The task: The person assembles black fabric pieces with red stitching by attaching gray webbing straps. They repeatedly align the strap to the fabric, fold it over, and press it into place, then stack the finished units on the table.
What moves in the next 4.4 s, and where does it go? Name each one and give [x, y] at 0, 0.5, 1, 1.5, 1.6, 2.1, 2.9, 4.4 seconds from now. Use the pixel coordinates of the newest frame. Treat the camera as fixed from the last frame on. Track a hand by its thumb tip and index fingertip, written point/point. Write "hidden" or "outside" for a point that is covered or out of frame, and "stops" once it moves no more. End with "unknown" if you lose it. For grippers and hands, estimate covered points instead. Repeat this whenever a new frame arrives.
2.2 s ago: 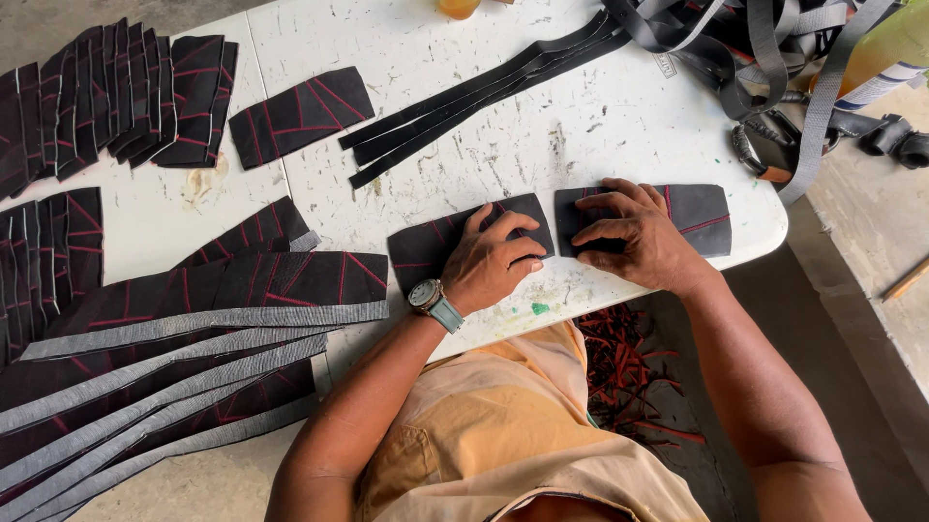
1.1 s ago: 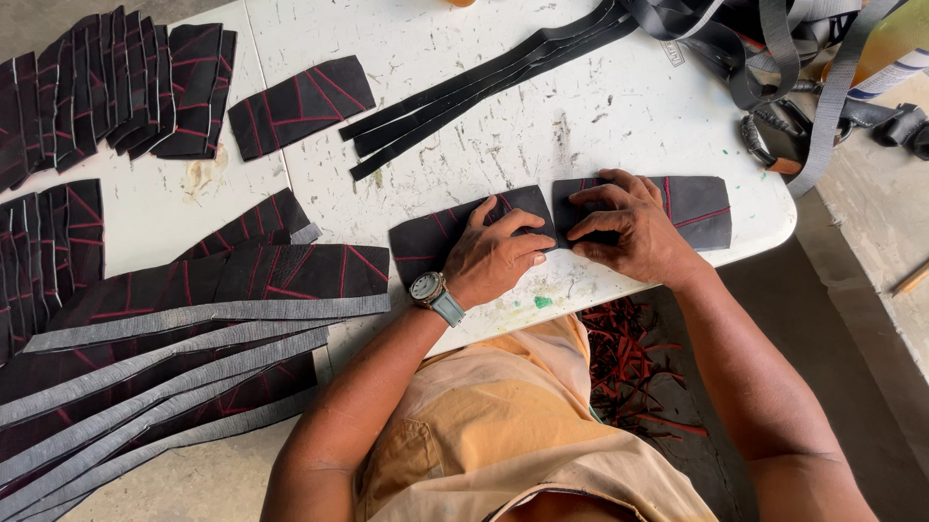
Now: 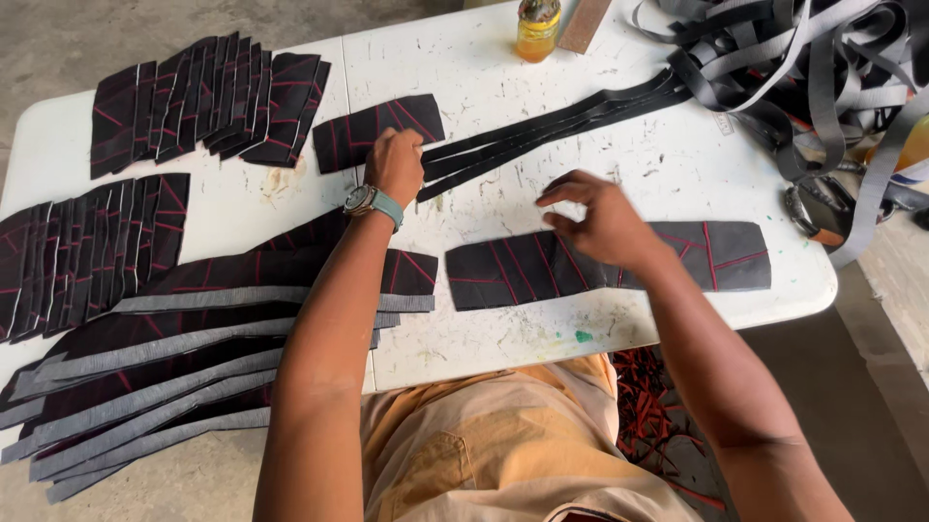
gray webbing strap with black back: [544, 119] [540, 120] [544, 123] [550, 115] [567, 103] [588, 87] [780, 102] [606, 260]
gray webbing strap with black back: hidden hidden hidden hidden [473, 139] [553, 127] [547, 92] [547, 92]
left hand: [420, 148]/[422, 142] [410, 159]/[410, 159] [398, 153]/[393, 138] [415, 155]/[405, 140] [411, 139]/[413, 142] [521, 133]/[497, 66] [704, 75]/[696, 29] [629, 285]/[635, 217]
right hand: [547, 222]/[538, 206] [525, 223]/[511, 203] [443, 171]/[415, 166] [468, 117]/[463, 101] [483, 106]/[478, 71] [597, 37]/[602, 28] [801, 88]/[799, 83] [767, 237]/[759, 223]

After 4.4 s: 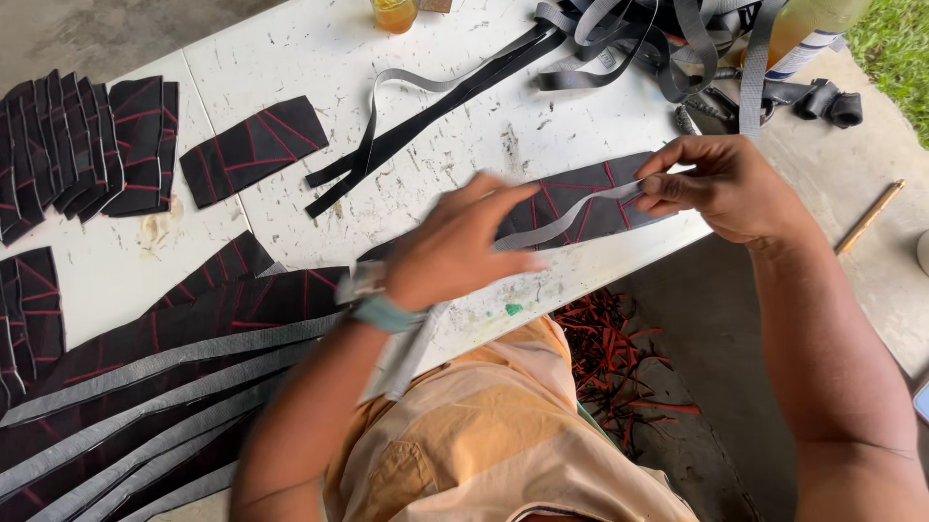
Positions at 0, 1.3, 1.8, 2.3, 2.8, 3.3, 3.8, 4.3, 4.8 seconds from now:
black fabric piece with red stitching: [588, 200] [573, 159] [563, 170] [555, 190] [535, 236] [504, 252] stops
gray webbing strap with black back: [511, 242] [524, 245] [502, 245] [477, 234] [461, 228] [447, 295] stops
left hand: [526, 270]/[517, 198] [575, 215]/[566, 202] [410, 319]/[416, 323] [367, 270]/[344, 222] [552, 200]/[542, 193] [507, 280]/[498, 273] stops
right hand: [650, 186]/[640, 173] [643, 163]/[646, 132] [657, 155]/[639, 127] [617, 177]/[609, 147] [612, 175]/[603, 147] [588, 248]/[590, 213] [583, 259]/[575, 231] [563, 266]/[545, 236] [583, 254]/[580, 245]

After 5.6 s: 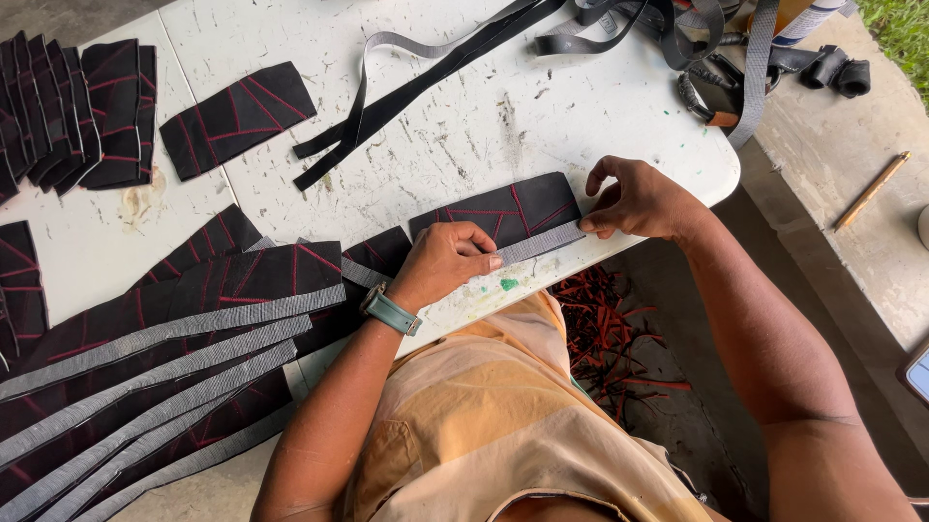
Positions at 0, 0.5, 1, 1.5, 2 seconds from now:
black fabric piece with red stitching: [496, 220] [496, 219] [497, 218] [533, 204] [533, 202]
gray webbing strap with black back: [443, 268] [442, 269] [442, 268] [475, 258] [475, 262]
left hand: [499, 261]/[491, 253] [499, 262]/[489, 254] [500, 259]/[490, 250] [538, 245]/[527, 236] [533, 246]/[524, 238]
right hand: [583, 225]/[590, 196] [584, 226]/[593, 200] [587, 225]/[590, 200] [660, 208]/[638, 185] [646, 248]/[610, 211]

